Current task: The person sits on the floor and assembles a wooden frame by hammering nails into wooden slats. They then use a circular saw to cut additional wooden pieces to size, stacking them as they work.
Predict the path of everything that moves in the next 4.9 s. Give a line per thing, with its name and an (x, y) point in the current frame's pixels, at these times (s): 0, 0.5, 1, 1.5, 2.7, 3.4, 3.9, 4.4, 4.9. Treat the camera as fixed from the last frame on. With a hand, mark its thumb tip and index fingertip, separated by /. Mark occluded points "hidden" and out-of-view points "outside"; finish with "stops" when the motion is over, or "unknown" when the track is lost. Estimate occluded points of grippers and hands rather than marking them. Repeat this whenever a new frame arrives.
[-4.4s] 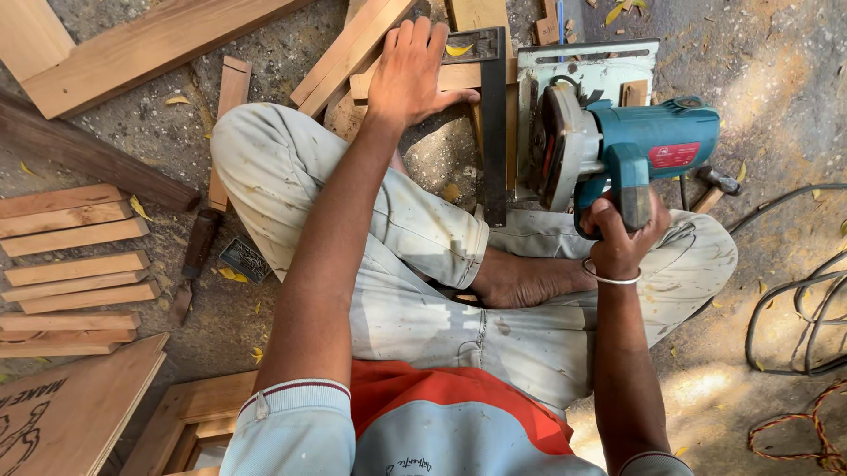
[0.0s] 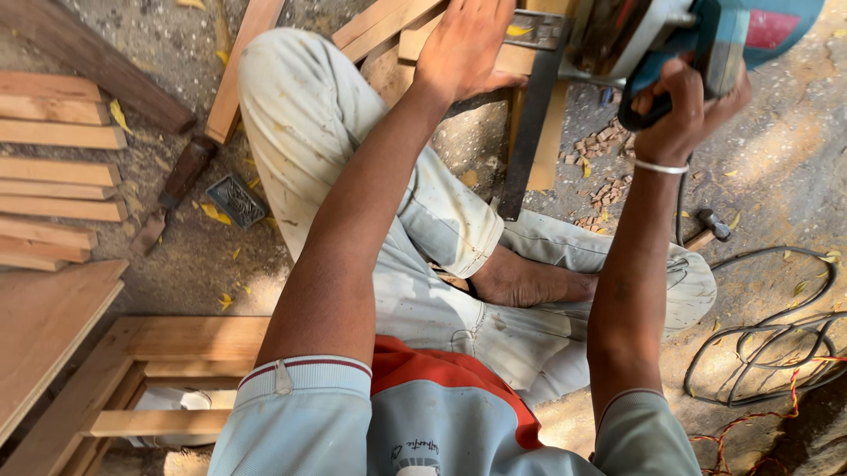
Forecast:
teal circular saw: (682, 33) (789, 90) (813, 113) (844, 128) stops
metal try square: (539, 90) (532, 87) (522, 85) (524, 80) (683, 79) (657, 77) (618, 81) (546, 90) (524, 94)
short wooden slat: (503, 57) (501, 55) (491, 53) (505, 45) (514, 30) (511, 32) (480, 57) (504, 68) (490, 55)
left hand: (527, 77)/(500, 1) (521, 78)/(494, 14) (514, 74)/(491, 8) (513, 79)/(489, 4) outside (487, 48)/(456, 28) (467, 52)/(468, 43) (508, 105)/(532, 3) (503, 99)/(484, 10)
right hand: (692, 64)/(689, 68) (820, 175)/(796, 169) (834, 183)/(817, 173) (583, 158)/(586, 169) (631, 134)/(625, 144) (613, 137)/(612, 151) (588, 138)/(594, 154) (512, 149)/(527, 153) (779, 197)/(733, 182)

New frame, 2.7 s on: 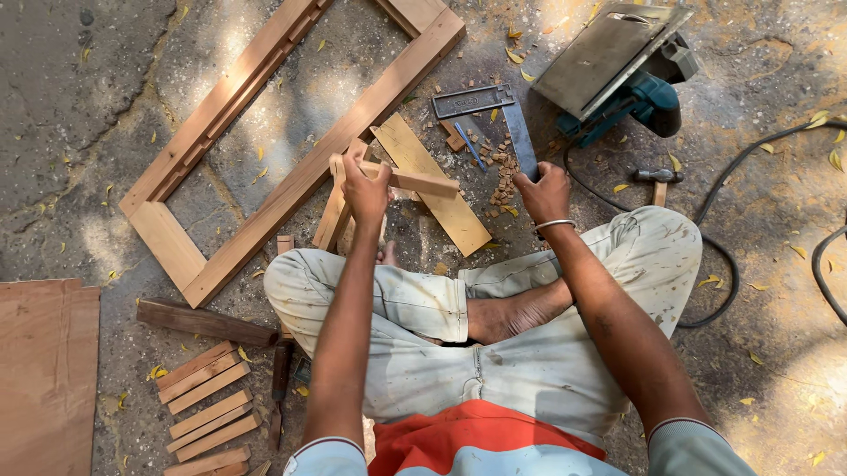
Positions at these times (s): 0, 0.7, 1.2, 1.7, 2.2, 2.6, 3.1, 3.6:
teal circular saw: (618, 75) (618, 75) (618, 75) (618, 75) (618, 75) (624, 88) (532, 124) (470, 195)
metal try square: (517, 128) (504, 139) (486, 157) (448, 193) (445, 203) (447, 206) (449, 204) (453, 200)
short wooden slat: (408, 180) (415, 181) (411, 204) (415, 200) (409, 200) (411, 204) (412, 202) (422, 200)
left hand: (386, 166)/(362, 158) (407, 198)/(385, 201) (399, 207)/(402, 202) (435, 216)/(402, 164) (434, 215)/(391, 183) (435, 217)/(395, 180) (436, 214)/(394, 185) (442, 209)/(399, 187)
right hand: (520, 175)/(528, 183) (513, 185)/(524, 193) (499, 198)/(516, 203) (456, 237)/(471, 233) (665, 130)/(632, 146) (719, 99)/(670, 98) (580, 148)/(579, 141) (514, 230)/(527, 234)

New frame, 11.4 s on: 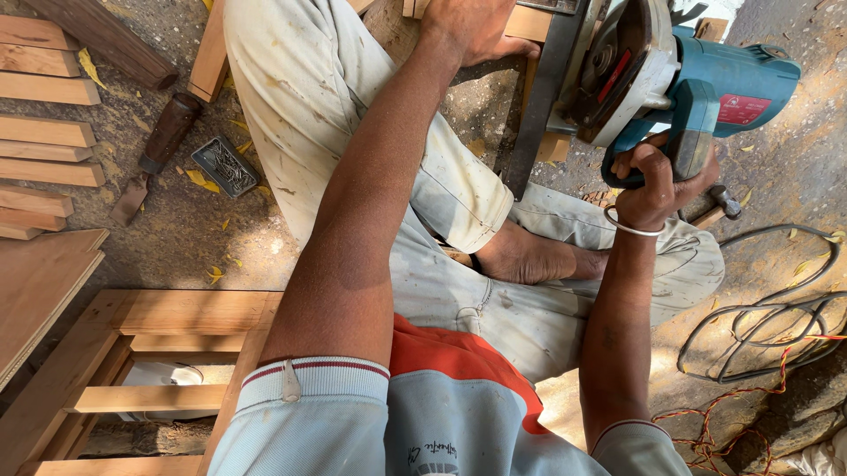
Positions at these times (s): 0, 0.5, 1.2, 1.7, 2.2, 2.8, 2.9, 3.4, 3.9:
teal circular saw: (675, 82) (680, 73) (724, 23) (793, 78) (809, 83) (815, 68) stops
metal try square: hidden hidden (546, 61) (532, 57) (534, 54) (644, 62) (686, 72) (692, 86) (696, 84)
short wooden slat: hidden hidden (511, 20) (506, 13) (511, 11) (537, 13) (519, 3) (570, 75) (604, 176)
right hand: (650, 148)/(656, 144) (658, 134)/(661, 135) (774, 74)/(765, 71) outside/(839, 171) outside/(820, 165) (610, 106)/(614, 118) (640, 106)/(640, 123) (643, 104)/(665, 115) (637, 112)/(673, 116)

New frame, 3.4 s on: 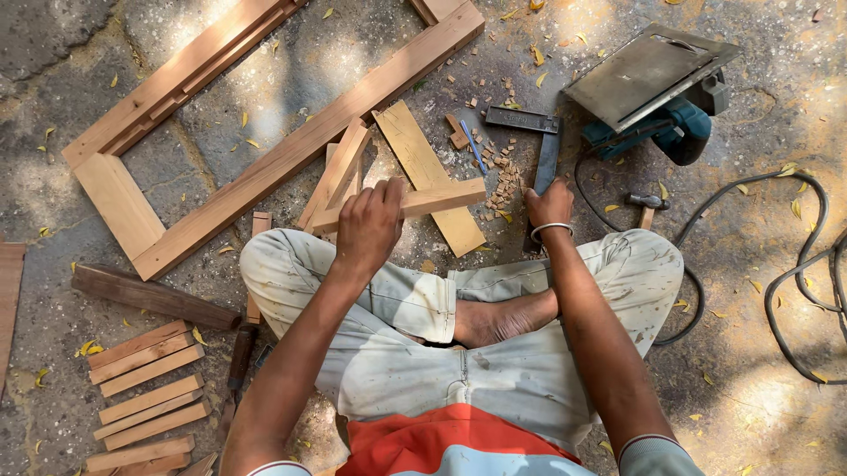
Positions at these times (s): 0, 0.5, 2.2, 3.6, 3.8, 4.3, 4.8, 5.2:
metal try square: (548, 159) (548, 157) (544, 185) (551, 159) (550, 158) (552, 156) (546, 154) (552, 143)
short wooden slat: (404, 205) (409, 241) (223, 331) (250, 255) (244, 247) (240, 236) stops
short wooden slat: (340, 176) (340, 176) (340, 176) (340, 176) (340, 176) (350, 156) (355, 167) (366, 166)
left hand: (395, 204)/(396, 190) (418, 248)/(399, 227) (241, 332)/(223, 330) (259, 265)/(242, 265) (239, 253)/(241, 257) (345, 186)/(322, 156) (349, 193)/(346, 180) (364, 187)/(349, 164)

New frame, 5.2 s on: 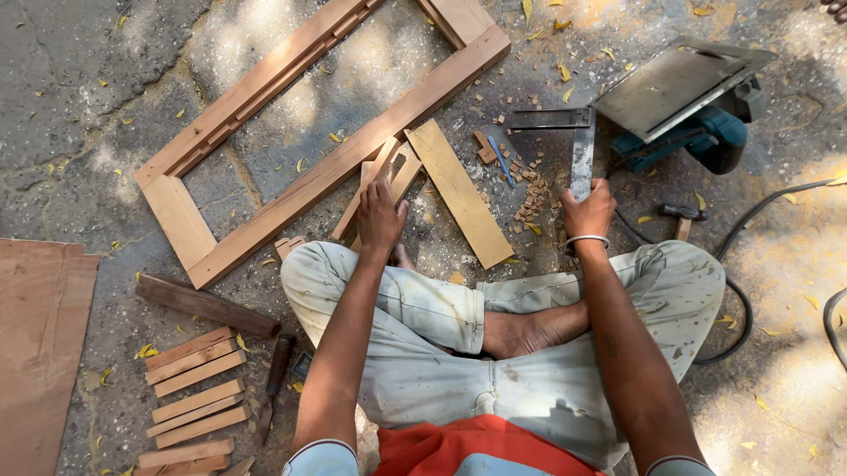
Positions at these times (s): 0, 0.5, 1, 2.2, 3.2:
teal circular saw: (684, 106) (684, 106) (684, 106) (705, 130) (560, 204)
metal try square: (582, 156) (562, 148) (478, 195) (468, 207) (472, 204)
short wooden slat: (400, 182) (429, 191) (434, 195) (428, 201) (436, 199)
left hand: (398, 202)/(383, 181) (438, 197)/(437, 174) (462, 205)/(435, 152) (458, 210)/(418, 183) (460, 206)/(419, 181)
right hand: (567, 188)/(583, 184) (550, 194)/(564, 187) (479, 231)/(499, 207) (777, 148)/(737, 132) (544, 235)/(558, 245)

